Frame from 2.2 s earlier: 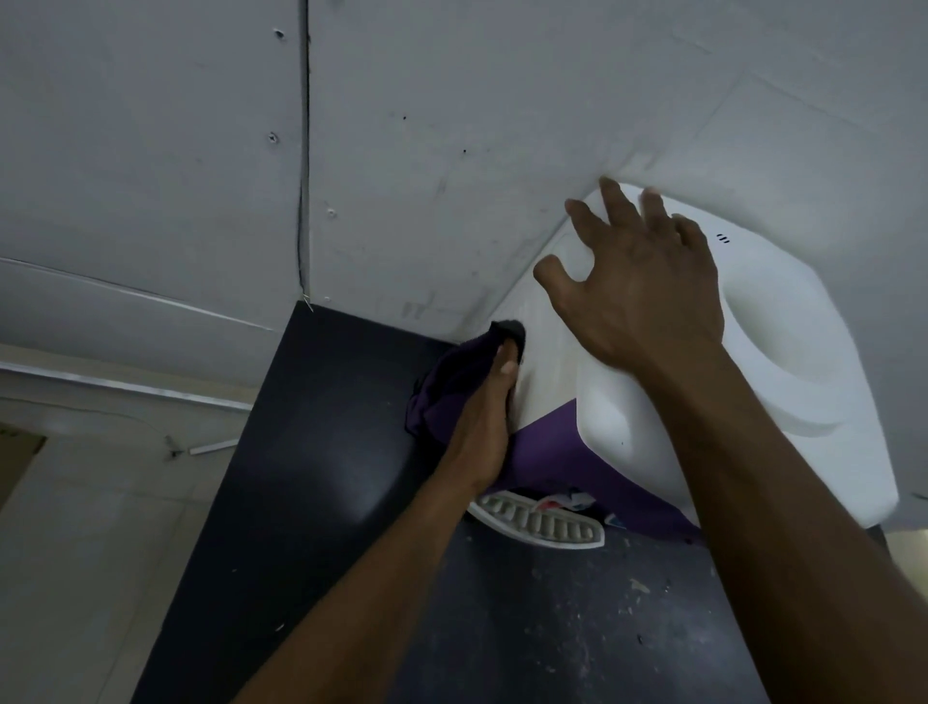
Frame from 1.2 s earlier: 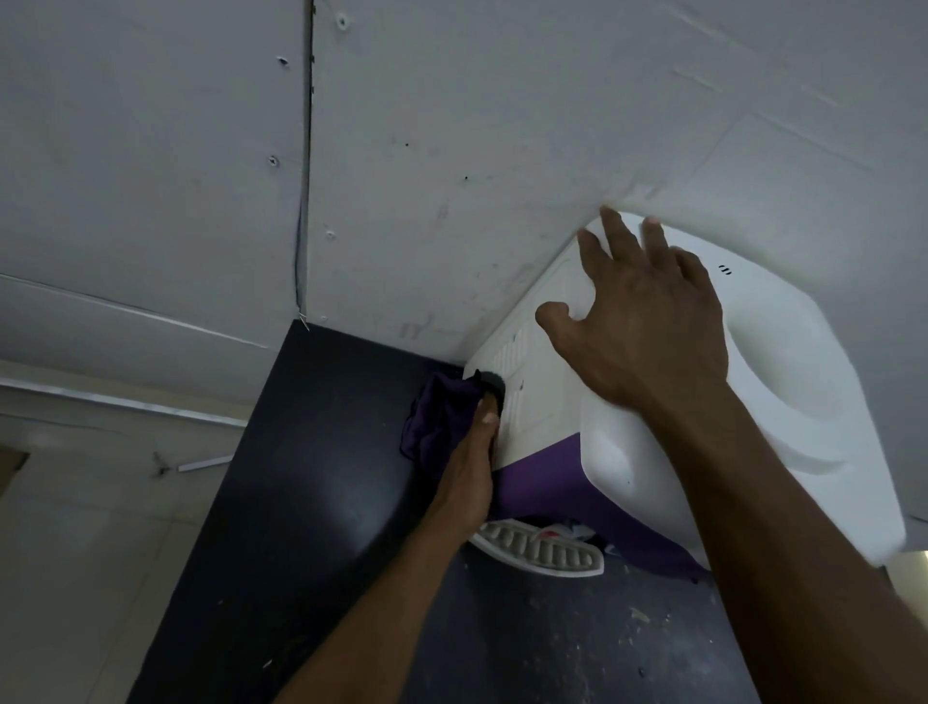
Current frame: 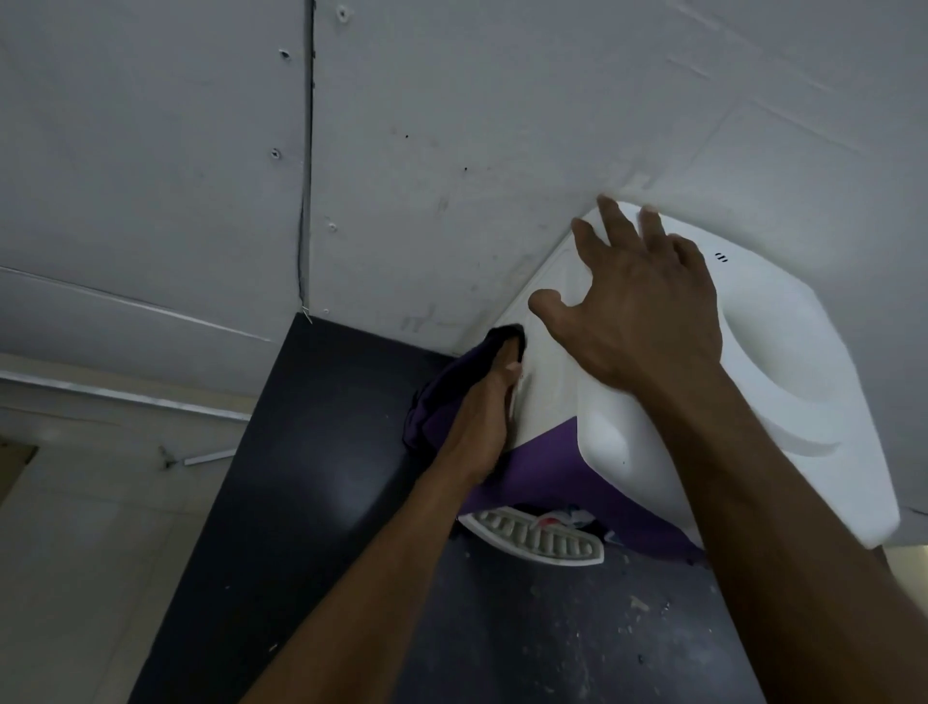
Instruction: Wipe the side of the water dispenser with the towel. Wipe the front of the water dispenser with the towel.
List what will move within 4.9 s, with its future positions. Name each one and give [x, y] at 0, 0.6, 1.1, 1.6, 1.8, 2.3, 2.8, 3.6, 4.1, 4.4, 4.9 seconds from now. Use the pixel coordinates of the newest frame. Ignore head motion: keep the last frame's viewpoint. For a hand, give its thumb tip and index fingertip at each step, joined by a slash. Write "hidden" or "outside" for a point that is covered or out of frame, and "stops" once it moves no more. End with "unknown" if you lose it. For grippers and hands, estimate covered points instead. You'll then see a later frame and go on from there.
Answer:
purple and dark grey towel: [451, 390] [452, 411] [449, 421] [446, 411] [454, 416] [436, 414] [426, 436] [467, 456] [575, 645] [663, 651] [697, 690]
left hand: [520, 364]/[516, 338] [528, 395]/[514, 361] [511, 433]/[498, 394] [483, 400]/[504, 393] [515, 416]/[518, 387] [488, 410]/[476, 395] [459, 447]/[461, 437] [545, 481]/[531, 426] [620, 508]/[604, 451] [708, 582]/[657, 487] [673, 587]/[620, 560]
right hand: [540, 288]/[583, 216] [540, 288]/[585, 216] [541, 287]/[583, 216] [541, 283]/[581, 213] [542, 284]/[581, 215] [539, 285]/[578, 215] [538, 285]/[578, 213] [543, 271]/[579, 214] [737, 306]/[674, 332] [621, 639]/[681, 640] [797, 691]/[812, 673]

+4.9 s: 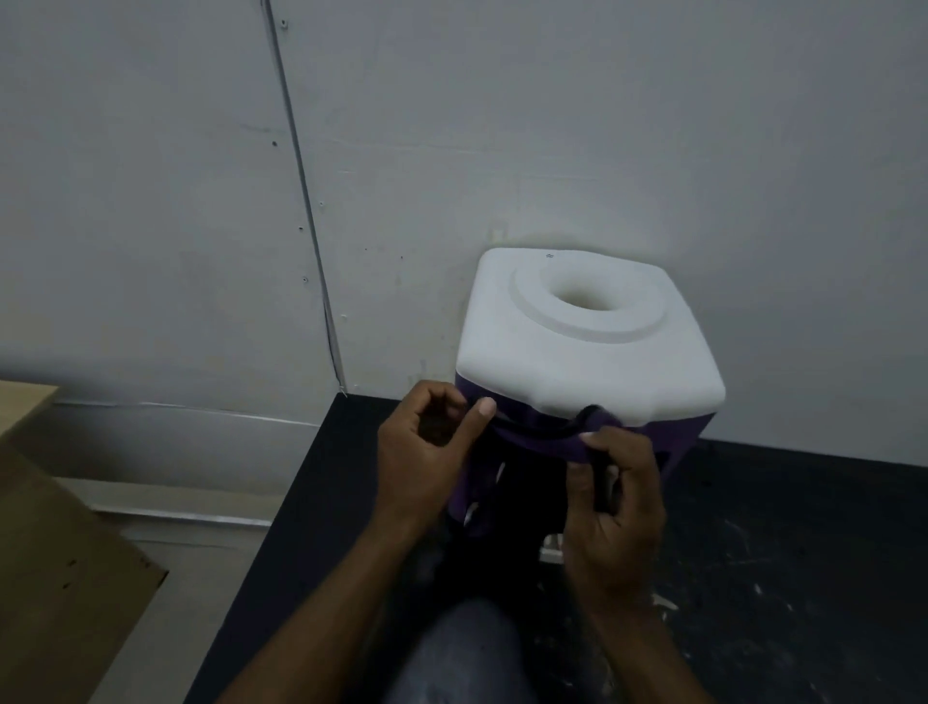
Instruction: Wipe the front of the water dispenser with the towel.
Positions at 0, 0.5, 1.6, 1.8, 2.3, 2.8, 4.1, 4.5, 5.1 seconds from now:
purple and dark grey towel: [522, 472] [614, 430] [544, 425] [561, 439] [596, 451] [591, 446] [657, 476] [633, 469] [641, 475]
left hand: [487, 403]/[465, 404] [473, 340]/[500, 328] [453, 338]/[494, 326] [457, 338]/[497, 329] [459, 339]/[497, 335] [457, 336]/[497, 329] [472, 336]/[495, 327] [493, 354]/[489, 326] [523, 381]/[488, 330]
right hand: [581, 453]/[585, 438] [590, 427]/[626, 382] [481, 396]/[473, 358] [504, 410]/[488, 377] [592, 406]/[613, 367] [540, 415]/[526, 386] [655, 443]/[690, 411] [585, 436]/[598, 397] [636, 454]/[694, 426]

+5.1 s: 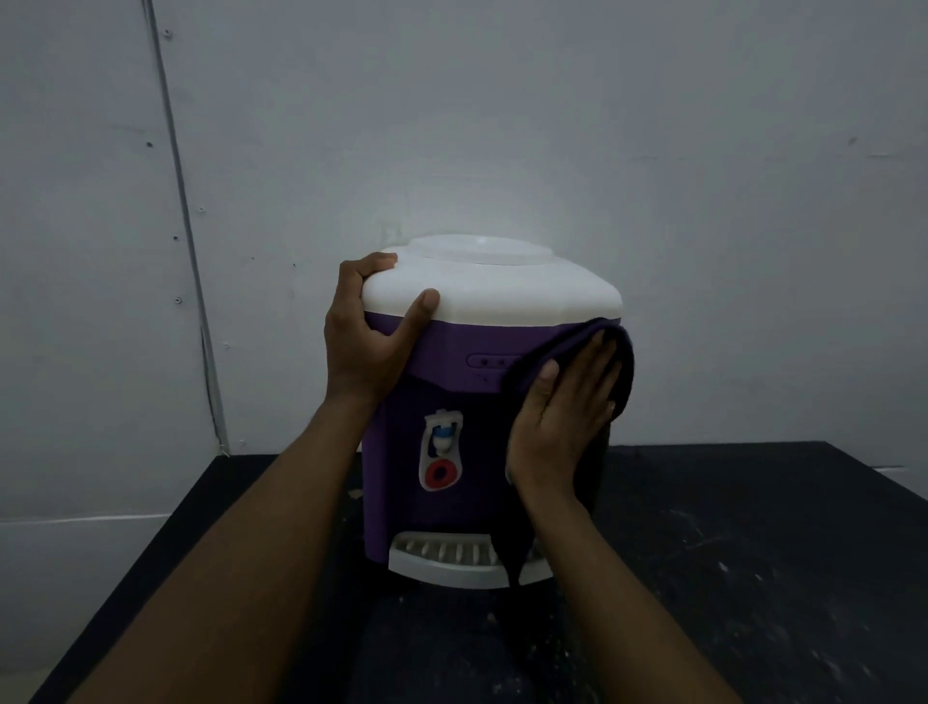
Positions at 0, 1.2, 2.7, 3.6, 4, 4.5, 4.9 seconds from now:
purple and dark grey towel: [568, 399] [567, 410] [576, 409] [555, 403] [572, 422] [577, 438] [581, 454]
left hand: [427, 289]/[385, 262] [425, 290]/[382, 264] [437, 302]/[384, 262] [440, 310]/[386, 262] [440, 311]/[384, 262] [498, 318]/[479, 277] [509, 324]/[480, 275]
right hand: [557, 365]/[604, 339] [534, 366]/[580, 330] [540, 399]/[566, 348] [504, 415]/[483, 365] [533, 397]/[553, 343] [571, 395]/[612, 360] [584, 382]/[604, 357]

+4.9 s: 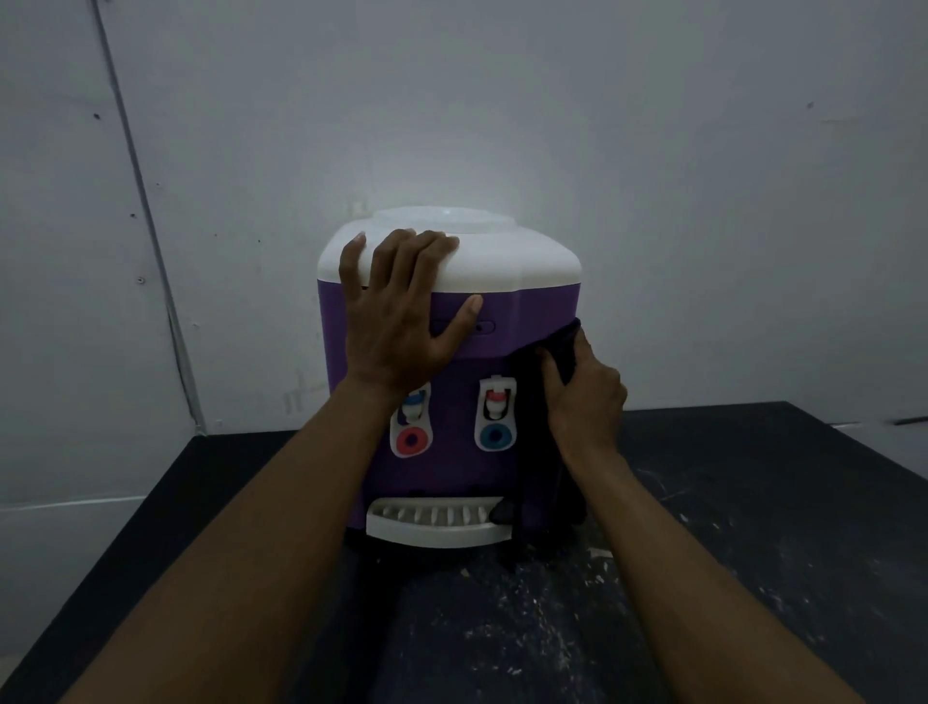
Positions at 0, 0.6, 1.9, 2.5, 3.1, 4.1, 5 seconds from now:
purple and dark grey towel: [547, 417] [548, 460] [530, 504] [542, 431] [525, 504] [536, 423] [318, 429]
left hand: [470, 291]/[440, 243] [474, 297]/[439, 245] [473, 298]/[437, 246] [474, 299]/[439, 247] [472, 297]/[438, 245] [467, 314]/[425, 241] [289, 387]/[271, 352]
right hand: [548, 347]/[567, 324] [535, 388]/[547, 406] [523, 473]/[536, 493] [544, 355]/[557, 378] [521, 471]/[538, 493] [549, 336]/[556, 315] [470, 355]/[480, 357]

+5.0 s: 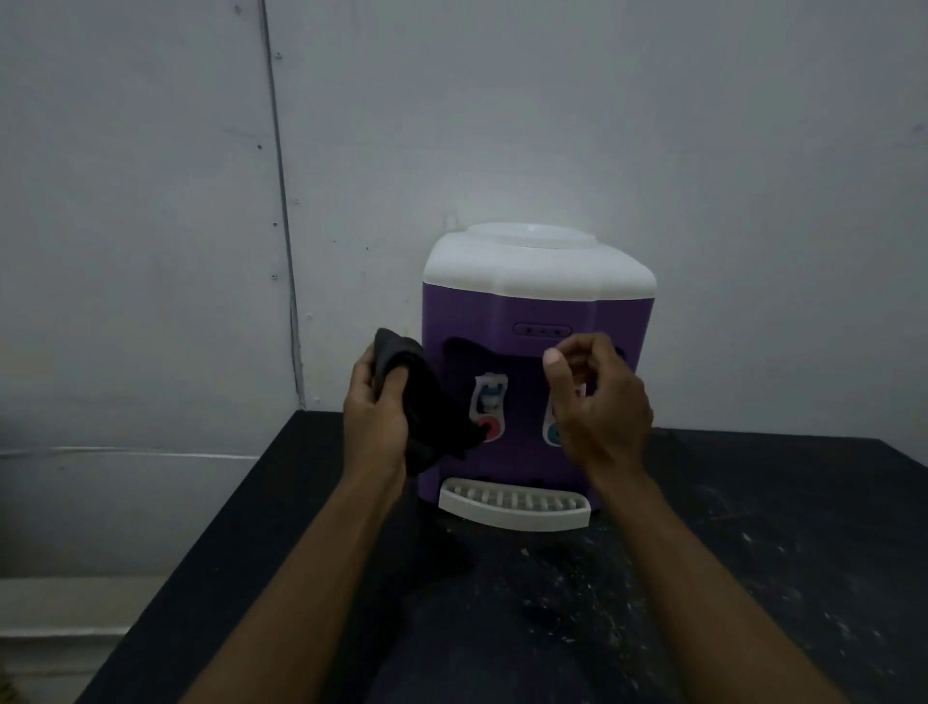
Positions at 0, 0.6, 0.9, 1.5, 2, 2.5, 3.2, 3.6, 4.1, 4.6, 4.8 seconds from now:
purple and dark grey towel: [418, 404] [435, 363] [429, 382] [429, 386] [424, 427] [429, 392] [427, 408] [427, 444] [432, 435] [434, 401] [425, 354]
left hand: [399, 366]/[386, 338] [450, 349]/[411, 308] [455, 376]/[416, 352] [454, 381]/[416, 361] [450, 418]/[422, 409] [455, 383]/[419, 368] [455, 403]/[424, 388] [447, 442]/[428, 427] [452, 430]/[423, 408] [456, 382]/[426, 362] [454, 339]/[417, 315]
right hand: [553, 349]/[559, 354] [519, 296]/[544, 259] stops

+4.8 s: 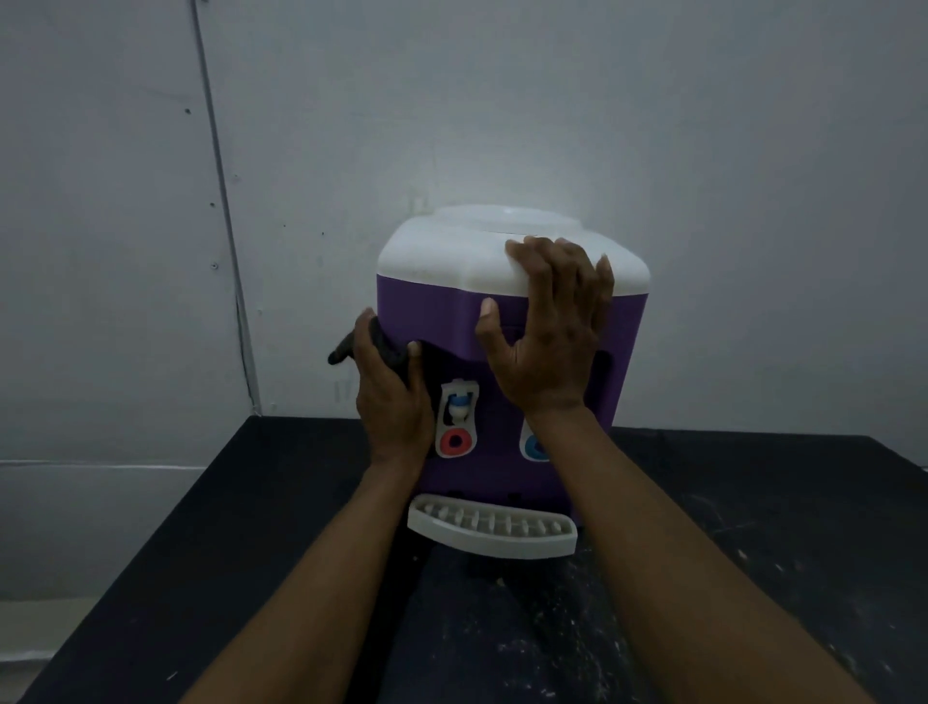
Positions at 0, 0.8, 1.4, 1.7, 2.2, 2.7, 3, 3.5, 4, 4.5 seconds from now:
purple and dark grey towel: [383, 360] [368, 304] [442, 427] [459, 410] [471, 399] [459, 398] [484, 408] [473, 410] [467, 401] [530, 420]
left hand: [416, 342]/[374, 313] [437, 324]/[394, 257] [381, 347]/[412, 368] [434, 389]/[424, 378] [443, 350]/[428, 363] [429, 357]/[423, 357] [456, 365]/[446, 355] [451, 361]/[437, 353] [441, 362]/[421, 350] [496, 371]/[499, 359]
right hand: [491, 296]/[522, 248] [493, 299]/[523, 247] [503, 324]/[520, 249] [511, 327]/[520, 250] [515, 333]/[522, 250] [512, 332]/[522, 252] [506, 331]/[523, 251] [514, 333]/[534, 246] [503, 341]/[533, 243] [535, 346]/[572, 235]

